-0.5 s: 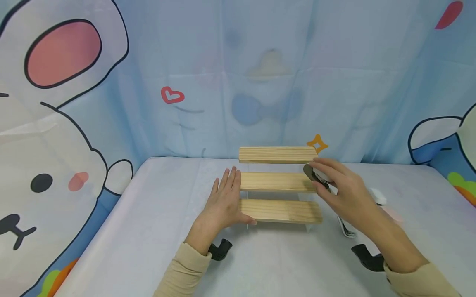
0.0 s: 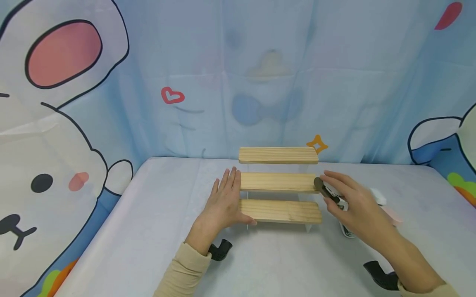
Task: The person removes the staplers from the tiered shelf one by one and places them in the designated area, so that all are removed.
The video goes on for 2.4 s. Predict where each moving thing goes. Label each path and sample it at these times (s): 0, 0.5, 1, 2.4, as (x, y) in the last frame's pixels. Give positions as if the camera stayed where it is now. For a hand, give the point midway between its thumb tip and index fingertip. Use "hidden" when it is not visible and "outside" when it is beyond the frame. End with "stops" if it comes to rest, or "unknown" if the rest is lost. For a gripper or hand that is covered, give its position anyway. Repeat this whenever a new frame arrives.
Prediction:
olive green stapler: (327, 191) (338, 204) (348, 218) hidden
right hand: (333, 187) (343, 200) (352, 215) unknown

